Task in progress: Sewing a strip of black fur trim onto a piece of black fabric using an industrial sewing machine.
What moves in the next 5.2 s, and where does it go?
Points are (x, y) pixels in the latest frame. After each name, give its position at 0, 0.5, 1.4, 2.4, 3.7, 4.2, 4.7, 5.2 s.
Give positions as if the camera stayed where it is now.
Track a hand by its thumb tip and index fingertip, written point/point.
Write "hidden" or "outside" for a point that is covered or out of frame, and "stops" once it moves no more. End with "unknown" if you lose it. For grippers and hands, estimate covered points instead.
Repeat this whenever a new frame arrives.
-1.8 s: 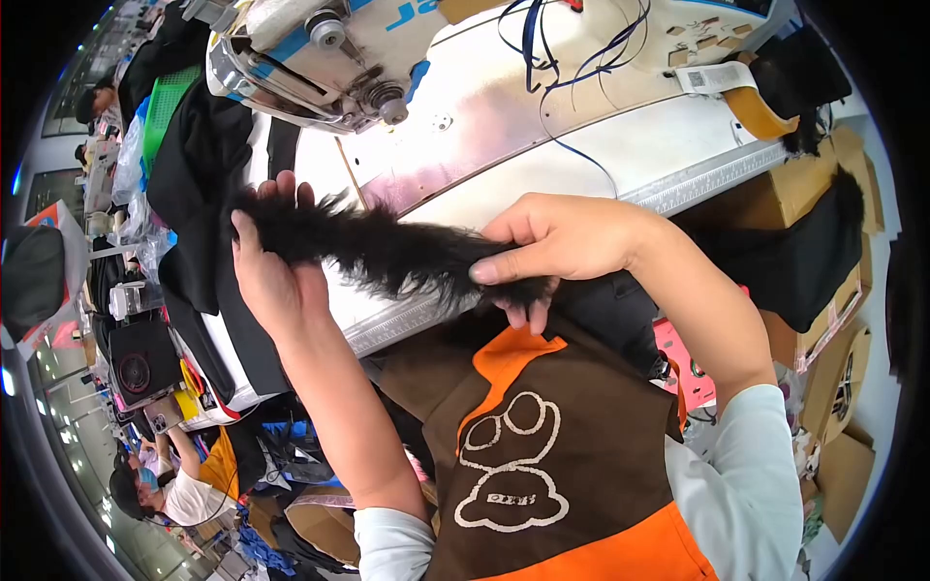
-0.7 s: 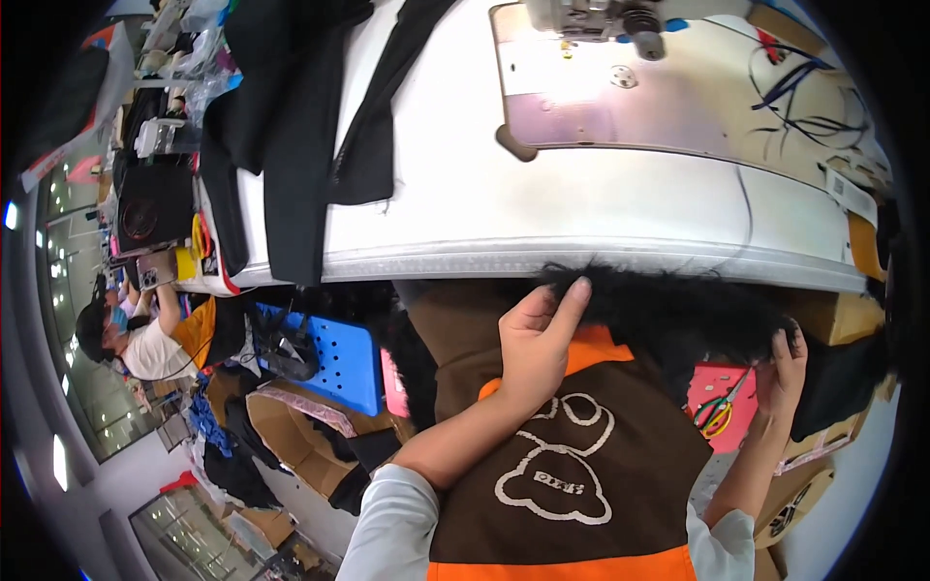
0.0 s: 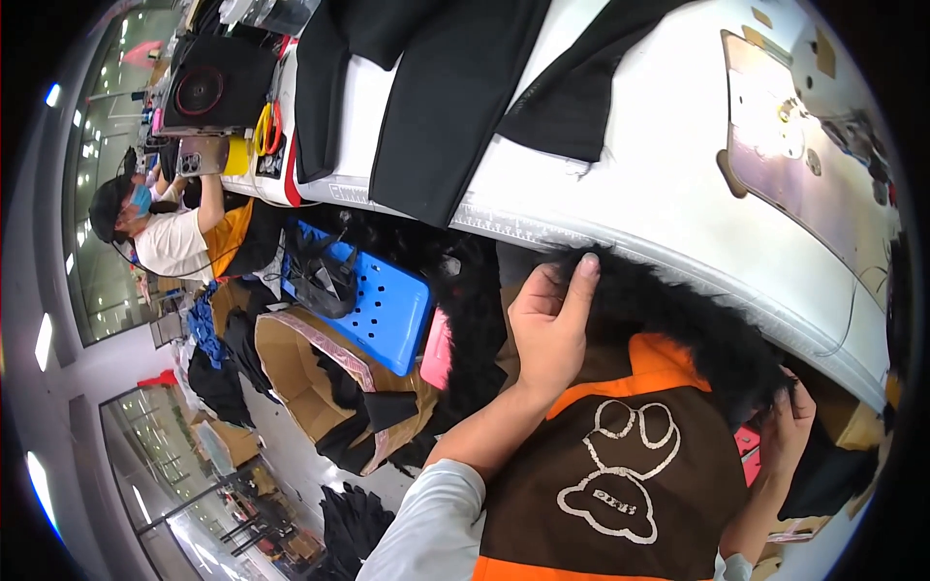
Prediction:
black fur trim strip: (686, 317) (664, 307) (668, 310) (801, 357) (762, 267) (773, 264) (763, 232) (761, 227)
left hand: (589, 258)/(589, 260) (561, 247)/(561, 255) (497, 247)/(508, 231) (789, 296)/(789, 289) (705, 158)/(709, 173) (738, 183)/(746, 167) (747, 178)/(776, 169) (730, 173)/(765, 167)
right hand: (777, 390)/(773, 369) (780, 379)/(785, 357) (748, 363)/(754, 355) (877, 352)/(882, 340) (835, 317)/(833, 279) (831, 238)/(817, 213) (780, 206)/(783, 181) (788, 219)/(778, 195)

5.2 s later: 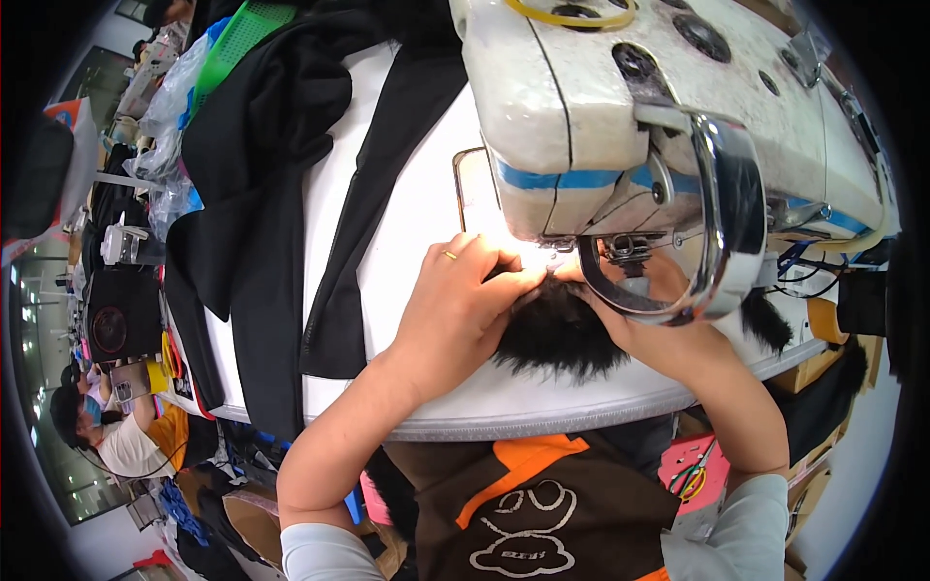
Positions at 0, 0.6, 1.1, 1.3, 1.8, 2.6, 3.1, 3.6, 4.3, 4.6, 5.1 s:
black fur trim strip: (557, 331) (551, 333) (546, 333) (552, 307) (532, 305) (535, 301) (538, 288) (538, 290) (577, 345) (577, 396) (481, 436)
left hand: (504, 301)/(536, 277) (513, 297)/(519, 284) (510, 293)/(510, 280) (525, 274)/(524, 262) (505, 266)/(510, 252) (504, 255)/(508, 244) (509, 243)/(487, 248) (509, 246)/(491, 245) (537, 319)/(545, 294) (543, 404)/(540, 384) (324, 361)/(318, 343)
right hand: (596, 293)/(574, 280) (581, 306)/(578, 292) (576, 310)/(552, 282) (599, 291)/(588, 271) (594, 270)/(567, 253) (592, 256)/(559, 236) (602, 284)/(594, 249) (600, 272)/(593, 232) (597, 326)/(577, 294) (585, 388)/(594, 382) (508, 439)/(501, 409)

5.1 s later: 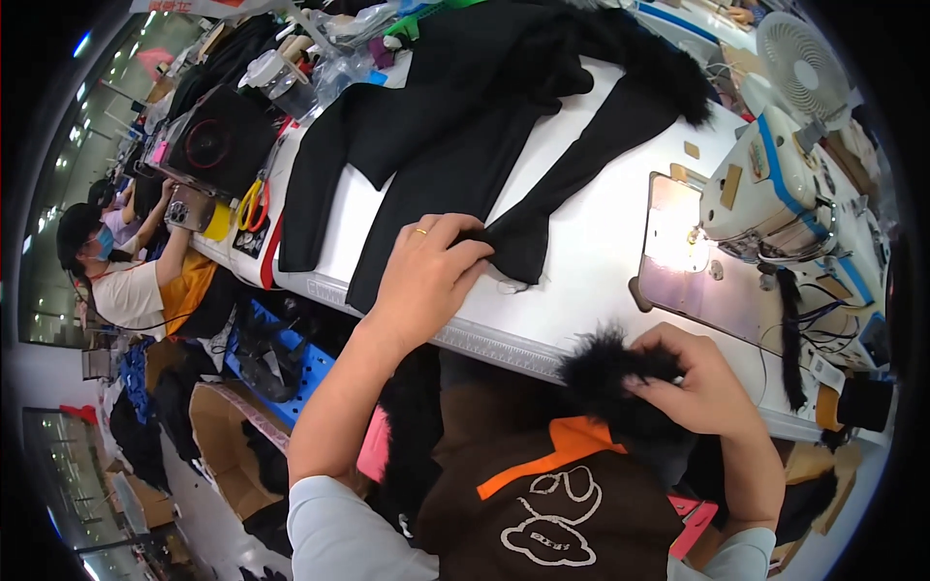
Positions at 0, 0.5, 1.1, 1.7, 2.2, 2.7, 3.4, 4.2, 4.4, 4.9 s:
black fur trim strip: (610, 378) (555, 389) (660, 270) (561, 260) (594, 294) (605, 292) (610, 297) (598, 284) (600, 285) (608, 279)
black fabric garment: (574, 163) (611, 157) (629, 134) (624, 136) (623, 157) (622, 165) (621, 172) stops
left hand: (480, 266)/(486, 247) (564, 248)/(568, 229) (603, 231)/(603, 221) (571, 223)/(596, 214) (582, 237)/(599, 216) (592, 309)/(595, 297) (604, 279)/(592, 278) (585, 312)/(588, 307) (568, 308)/(584, 302) (578, 329)/(592, 316)
right hand: (634, 384)/(637, 357) (590, 393)/(581, 367) (706, 248)/(702, 237) (608, 309)/(594, 280) (624, 316)/(618, 302) (646, 313)/(632, 295) (638, 335)/(641, 310) (626, 345)/(622, 324) (628, 341)/(626, 324) (627, 338)/(632, 319)

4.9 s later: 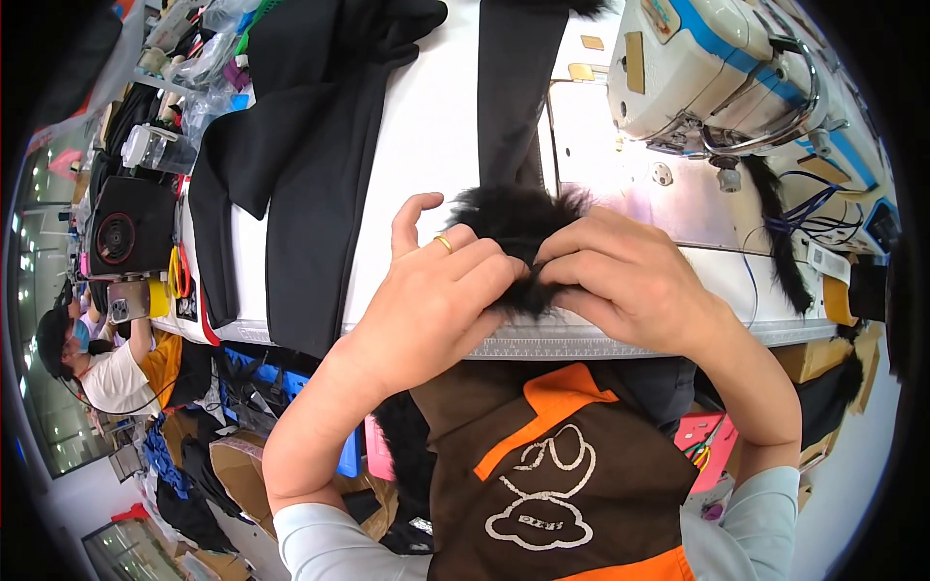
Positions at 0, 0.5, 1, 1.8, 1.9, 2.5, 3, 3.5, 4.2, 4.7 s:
black fur trim strip: (517, 232) (514, 235) (541, 236) (596, 206) (602, 195) (574, 138) (573, 142) (569, 143) (562, 138) (565, 135)
black fabric garment: (513, 99) (510, 100) (527, 97) (516, 48) (516, 37) (529, 40) (526, 42) stops
left hand: (500, 301)/(509, 283) (493, 302)/(512, 279) (526, 337)/(535, 312) (569, 214)/(598, 200) (599, 187)/(637, 169) (582, 197)/(598, 184) (581, 231)/(605, 205) (572, 214)/(595, 190) (563, 204)/(589, 179) (562, 198)/(586, 176)
right hand: (564, 293)/(558, 274) (569, 300)/(565, 283) (593, 318)/(577, 296) (645, 226)/(631, 205) (649, 232)/(642, 214) (654, 222)/(633, 184) (650, 209)/(640, 185) (649, 209)/(635, 181) (665, 217)/(650, 194) (671, 210)/(662, 195)

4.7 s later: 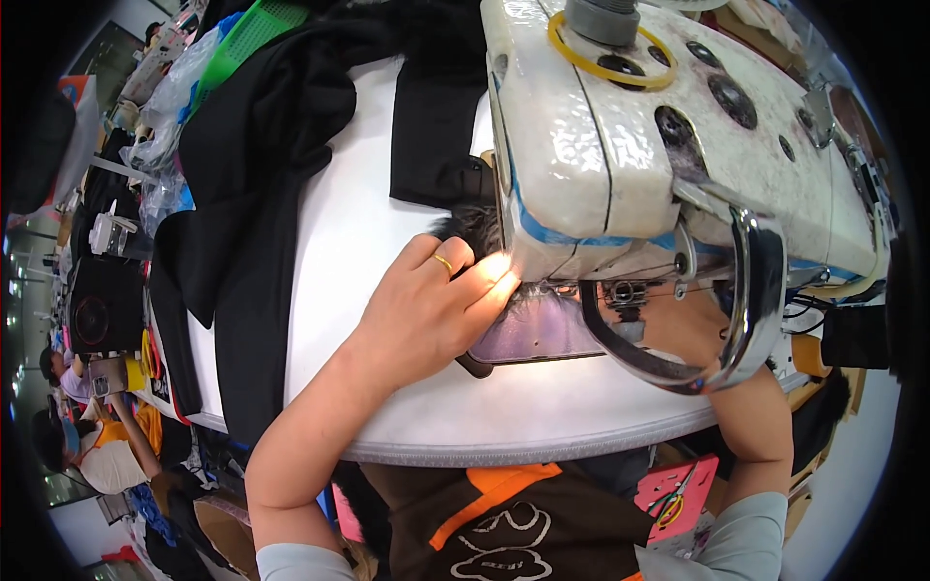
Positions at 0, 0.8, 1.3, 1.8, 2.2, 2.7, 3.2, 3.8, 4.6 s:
black fur trim strip: (480, 232) (476, 228) (475, 221) (538, 304) (530, 308) (526, 304) (532, 294) (534, 292) (525, 297)
black fabric garment: (436, 138) (435, 134) (433, 131) (423, 137) (423, 139) (424, 139) (430, 141) (433, 140) (428, 115)
left hand: (473, 309)/(498, 282) (470, 307)/(498, 275) (474, 303)/(497, 279) (487, 312)/(503, 287) (477, 308)/(493, 284) (468, 322)/(484, 299) (471, 292)/(482, 284) (469, 292)/(492, 261) (444, 240)/(463, 236)
right hand: (603, 297)/(597, 277) (598, 309)/(598, 284) (593, 281)/(590, 258) (595, 281)/(595, 266) (591, 314)/(589, 304) (591, 308)/(583, 299) (602, 291)/(579, 275) (595, 300)/(590, 261) (611, 250)/(600, 239)

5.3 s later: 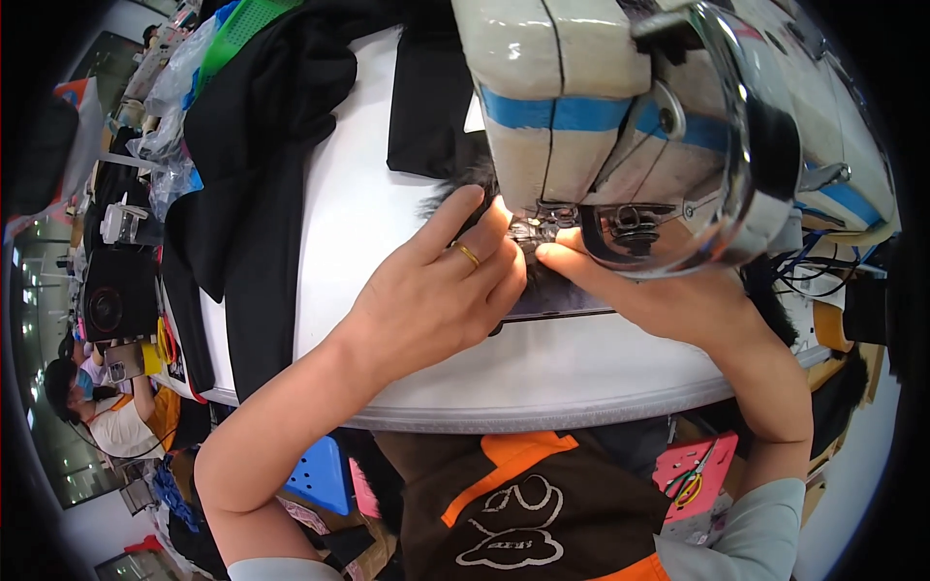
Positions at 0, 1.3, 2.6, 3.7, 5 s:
black fur trim strip: (526, 261) (527, 251) (526, 240) (525, 255) (531, 247)
left hand: (489, 281)/(501, 258) (467, 252)/(487, 225) (476, 243)/(482, 237) (460, 273)/(474, 249) (482, 244)/(486, 235)
right hand: (602, 279)/(562, 254) (605, 260)/(589, 238) (619, 251)/(612, 225) (608, 261)/(601, 246) (610, 243)/(594, 195)

